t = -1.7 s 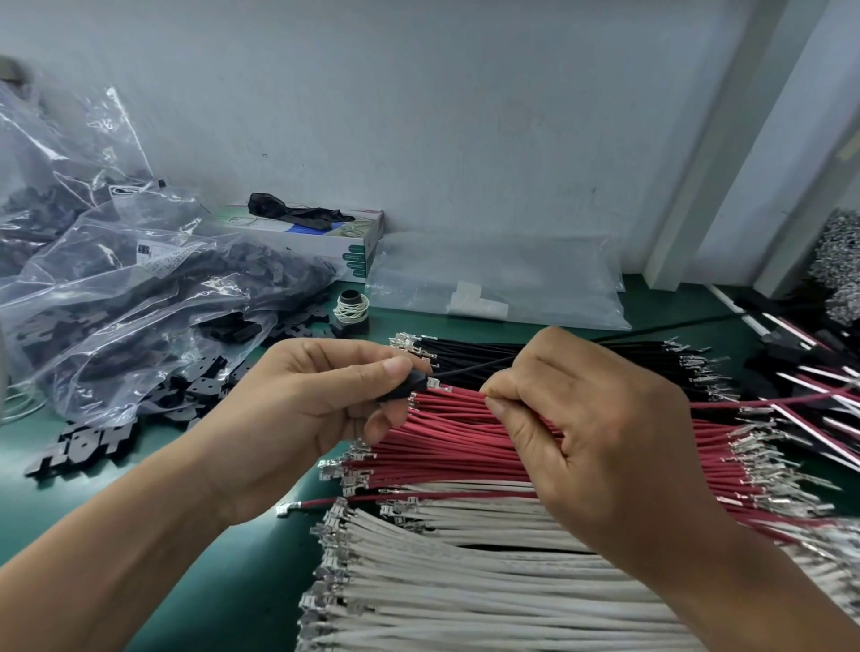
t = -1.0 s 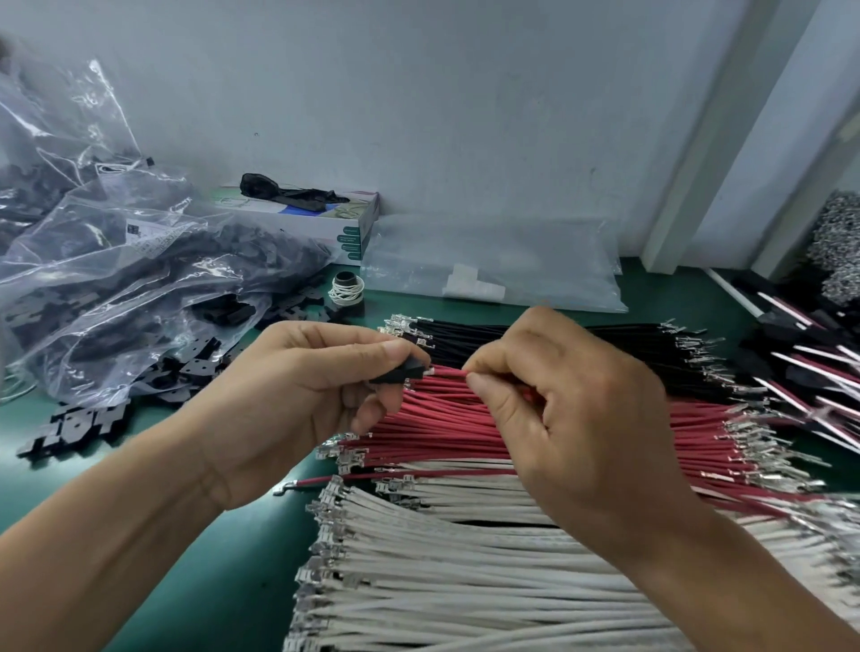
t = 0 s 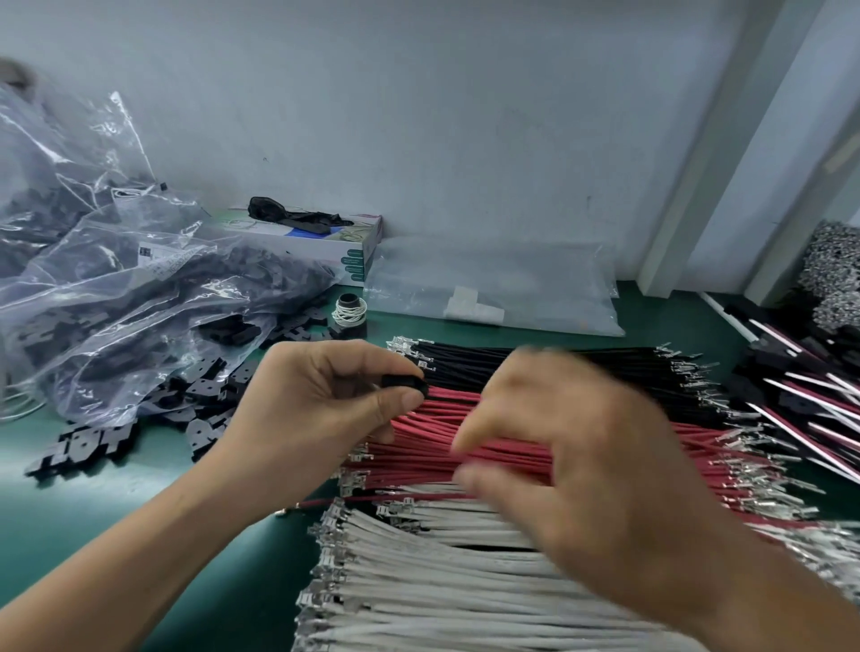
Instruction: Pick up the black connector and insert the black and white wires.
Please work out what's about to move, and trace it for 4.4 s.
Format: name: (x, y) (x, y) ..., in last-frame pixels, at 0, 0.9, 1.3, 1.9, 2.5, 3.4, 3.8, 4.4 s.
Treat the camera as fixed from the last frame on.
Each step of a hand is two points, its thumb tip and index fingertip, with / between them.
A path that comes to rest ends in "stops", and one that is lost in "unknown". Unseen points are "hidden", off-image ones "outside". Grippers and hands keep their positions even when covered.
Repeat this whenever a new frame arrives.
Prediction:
white wire: hidden (476, 395) (472, 397) (461, 404) (458, 400) hidden hidden hidden
left hand: (420, 405)/(425, 374) (412, 410)/(420, 373) (413, 407)/(420, 373) (413, 415)/(422, 384) (420, 422)/(426, 386) unknown
right hand: (445, 481)/(461, 457) (488, 388)/(487, 410) (494, 392)/(492, 402) (479, 395)/(478, 413) (473, 400)/(468, 413) unknown

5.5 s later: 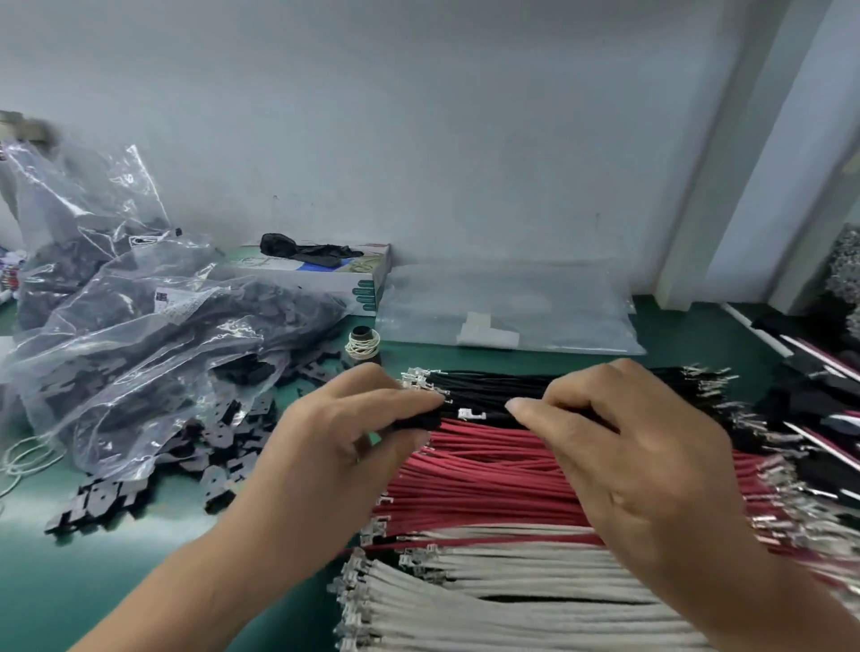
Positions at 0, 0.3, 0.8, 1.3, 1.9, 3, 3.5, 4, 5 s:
black plastic connector: (417, 421) (434, 435) (433, 440) (444, 452) (439, 441) (422, 413) (417, 388) (431, 397) (368, 359)
black wire: (504, 417) (499, 422) (486, 437) (479, 444) (667, 469) (621, 440) (620, 430) (618, 428) (539, 343)
left hand: (420, 443)/(439, 400) (445, 455)/(455, 418) (449, 458)/(459, 418) (461, 474)/(475, 441) (456, 459)/(459, 431) (441, 430)/(437, 398) (430, 405)/(429, 375) (433, 404)/(436, 381) (357, 364)/(371, 353)
right hand: (543, 406)/(529, 392) (555, 405)/(531, 395) (525, 430)/(505, 420) (504, 444)/(488, 435) (483, 430)/(482, 428) (451, 528)/(457, 539) (485, 466)/(493, 473) (458, 471)/(465, 456) (522, 400)/(491, 398)

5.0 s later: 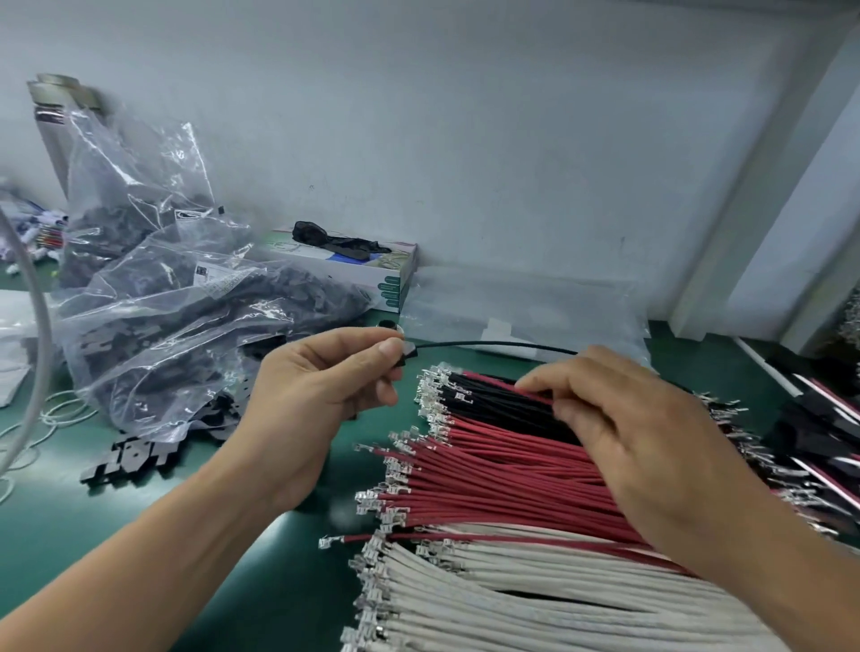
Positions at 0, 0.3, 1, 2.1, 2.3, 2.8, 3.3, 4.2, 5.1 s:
black plastic connector: (404, 351) (445, 386) (470, 414) (469, 427) (463, 429) (454, 441) (468, 437) (471, 435) (457, 419)
black wire: (571, 352) (576, 394) (572, 404) hidden hidden hidden hidden hidden hidden
red wire: (524, 393) (542, 417) (545, 426) (517, 436) (510, 438) (507, 440) (523, 438) (505, 443) (644, 475)
left hand: (397, 354)/(405, 346) (434, 388)/(447, 383) (472, 413)/(476, 408) (466, 423)/(477, 427) (465, 429)/(470, 433) (459, 436)/(470, 441) (493, 455)/(499, 427) (485, 459)/(492, 438) (473, 436)/(477, 419)
right hand: (550, 404)/(520, 399) (567, 426)/(541, 418) (568, 430)/(551, 435) (563, 439)/(553, 442) (569, 447)/(553, 451) (539, 436)/(533, 440) (539, 430)/(530, 448) (520, 442)/(514, 457) (446, 539)/(451, 530)

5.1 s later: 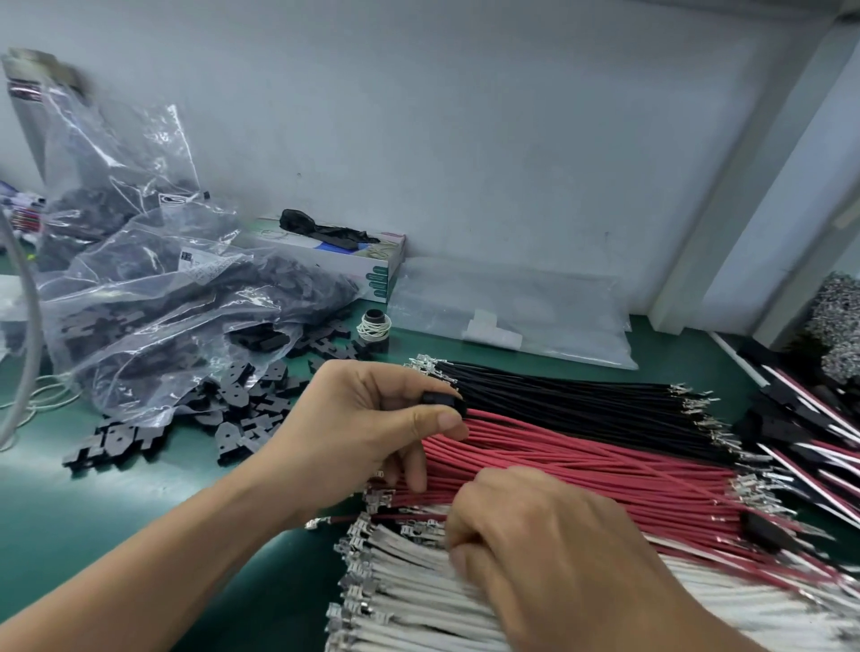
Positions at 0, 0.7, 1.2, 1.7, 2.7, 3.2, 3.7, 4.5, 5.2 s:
black plastic connector: (442, 403) (445, 403) (448, 405) (450, 427) hidden hidden hidden hidden hidden
red wire: (618, 456) (511, 423) (513, 430) (492, 430) hidden hidden hidden hidden hidden
white wire: hidden (523, 420) (525, 425) (568, 463) hidden hidden hidden hidden hidden
black plastic connector: hidden hidden hidden hidden hidden hidden hidden (397, 371) (446, 408)
black wire: hidden hidden hidden hidden hidden hidden hidden (570, 332) (504, 413)
left hand: (457, 419)/(462, 403) (458, 420)/(462, 403) (454, 425)/(460, 405) (470, 441)/(473, 431) unknown
right hand: (429, 517)/(435, 508) (542, 415)/(539, 434) (543, 422)/(544, 436) (506, 439)/(510, 455) unknown

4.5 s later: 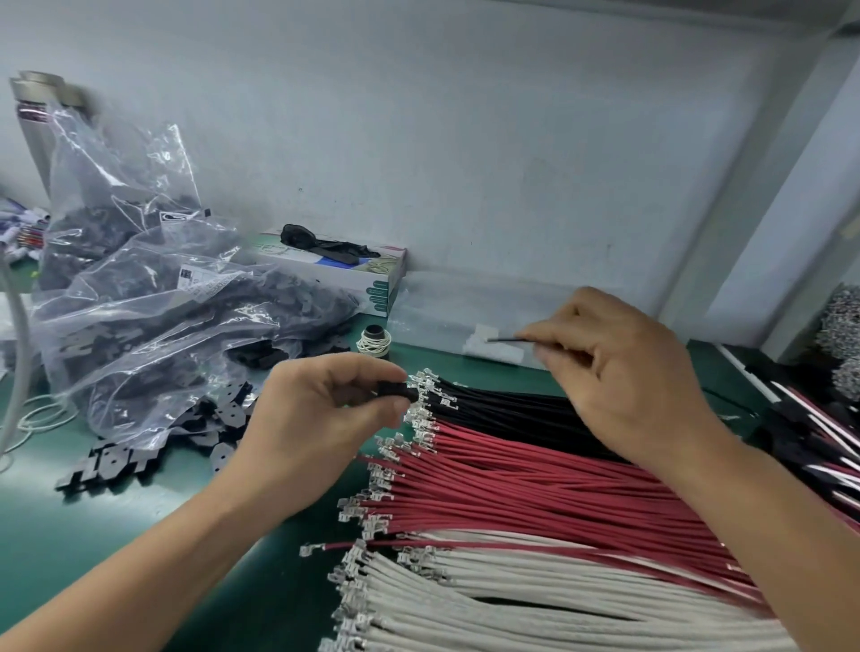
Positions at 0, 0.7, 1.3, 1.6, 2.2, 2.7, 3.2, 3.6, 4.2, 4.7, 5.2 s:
black plastic connector: (395, 391) (444, 431) (451, 437) (446, 443) (407, 398) (418, 388) (436, 412) (437, 419) (434, 428) (435, 424) (446, 437)
black wire: (571, 351) (504, 436) (547, 452) (539, 461) (585, 442) (502, 401) (490, 409) hidden hidden hidden hidden
red wire: hidden hidden hidden hidden hidden (502, 417) (492, 423) (486, 433) (483, 444) (487, 440) (476, 446)
left hand: (405, 415)/(407, 385) (453, 464)/(454, 420) (461, 460)/(458, 421) (453, 464)/(453, 421) (427, 409)/(423, 385) (406, 392)/(422, 371) (437, 399)/(448, 406) (430, 400)/(450, 414) (432, 410)/(450, 429) (432, 408)/(460, 416) (442, 415)/(464, 435)
right hand: (537, 345)/(516, 337) (525, 436)/(515, 439) (502, 448)/(497, 457) (486, 438)/(489, 455) (443, 472)/(442, 460) (514, 427)/(500, 427) (504, 423)/(500, 435) (500, 435)/(497, 441) (498, 439)/(495, 445) (507, 440)/(497, 436) (483, 445)/(475, 444)

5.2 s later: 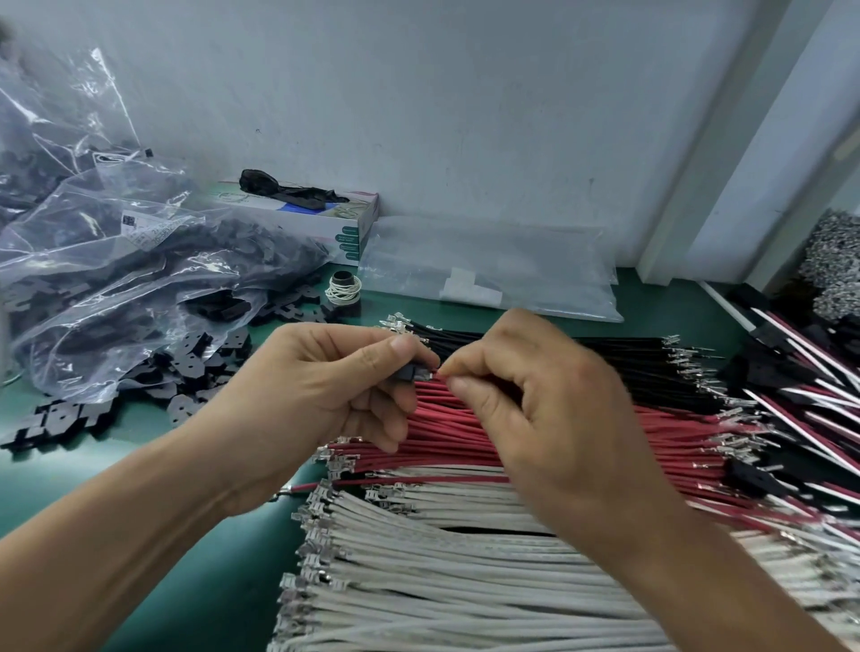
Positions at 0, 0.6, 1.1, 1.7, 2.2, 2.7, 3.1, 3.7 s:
black plastic connector: (410, 371) (404, 367) (407, 365) (398, 353) (396, 347) (396, 348) (391, 354) (396, 377)
red wire: (441, 378) (450, 379) (457, 380) (580, 391) (464, 370) (462, 368) (453, 371) (456, 377)
white wire: hidden hidden hidden hidden (535, 383) (478, 366) (461, 375) (466, 387)
left hand: (402, 346)/(430, 370) (422, 387)/(425, 375) (424, 379)/(425, 377) (413, 373)/(417, 356) (409, 374)/(418, 351) (405, 379)/(421, 351) (407, 385)/(417, 362) (425, 403)/(415, 389)
right hand: (448, 376)/(440, 377) (453, 373)/(470, 392) (430, 468)/(447, 450) (373, 534)/(362, 477) (498, 362)/(491, 374) (504, 353)/(499, 364) (475, 374)/(473, 387) (487, 379)/(482, 391)

